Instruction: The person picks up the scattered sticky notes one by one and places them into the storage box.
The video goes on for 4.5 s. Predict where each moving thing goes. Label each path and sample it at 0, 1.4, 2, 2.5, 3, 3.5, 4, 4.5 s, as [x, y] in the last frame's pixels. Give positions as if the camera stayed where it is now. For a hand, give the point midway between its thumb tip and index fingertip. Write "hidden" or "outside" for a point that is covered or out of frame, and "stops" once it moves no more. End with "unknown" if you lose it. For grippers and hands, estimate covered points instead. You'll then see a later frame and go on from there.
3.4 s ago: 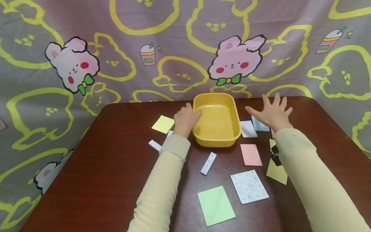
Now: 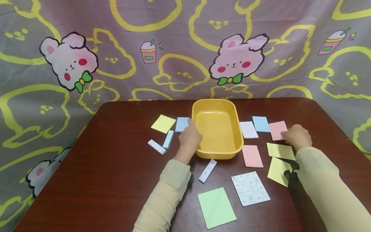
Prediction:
pink sticky note pad: [279, 131] [228, 101] [210, 111] [206, 115] [205, 118] [204, 122] stops
left hand: [193, 127] [193, 131] [194, 134] stops
right hand: [285, 136] [233, 106] [214, 116] [209, 118] unknown

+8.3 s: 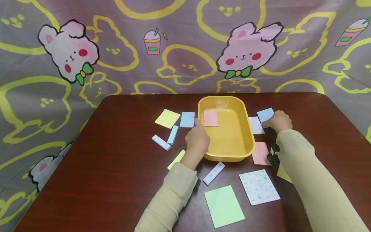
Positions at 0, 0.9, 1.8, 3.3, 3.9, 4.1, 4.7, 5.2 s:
blue sticky note pad: [267, 116] [272, 116] [255, 98] [214, 112] [213, 116] [212, 117] stops
right hand: [269, 123] [281, 119] [259, 104] [219, 113] [218, 118] [217, 120] stops

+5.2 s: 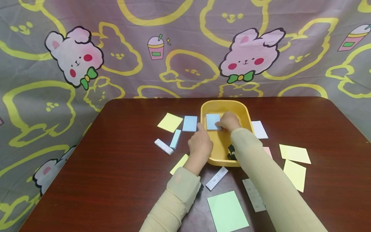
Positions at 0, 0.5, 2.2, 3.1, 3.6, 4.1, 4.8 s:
white sticky note pad: [259, 130] [259, 130] [259, 130] [259, 130] [258, 128] [259, 126] [261, 108]
right hand: [219, 126] [220, 124] [267, 128] [259, 133] [259, 134] [266, 127] [269, 109]

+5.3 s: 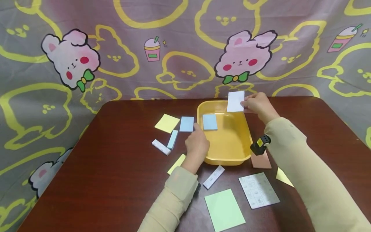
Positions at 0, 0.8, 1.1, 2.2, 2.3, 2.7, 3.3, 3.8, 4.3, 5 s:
white sticky note pad: [235, 101] [212, 115] [210, 118] [208, 121] stops
right hand: [242, 103] [219, 116] [216, 119] [215, 124] [215, 124] [214, 126] [215, 124] [221, 111] [236, 113] [258, 129]

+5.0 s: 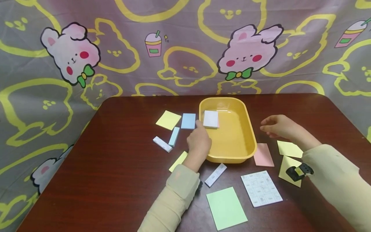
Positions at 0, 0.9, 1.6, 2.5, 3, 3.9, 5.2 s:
pink sticky note pad: [263, 155] [264, 154] [263, 155] [270, 143] [272, 124] [239, 112] [211, 116]
right hand: [262, 128] [263, 151] [263, 152] [267, 143] [270, 126] [240, 112] [215, 116]

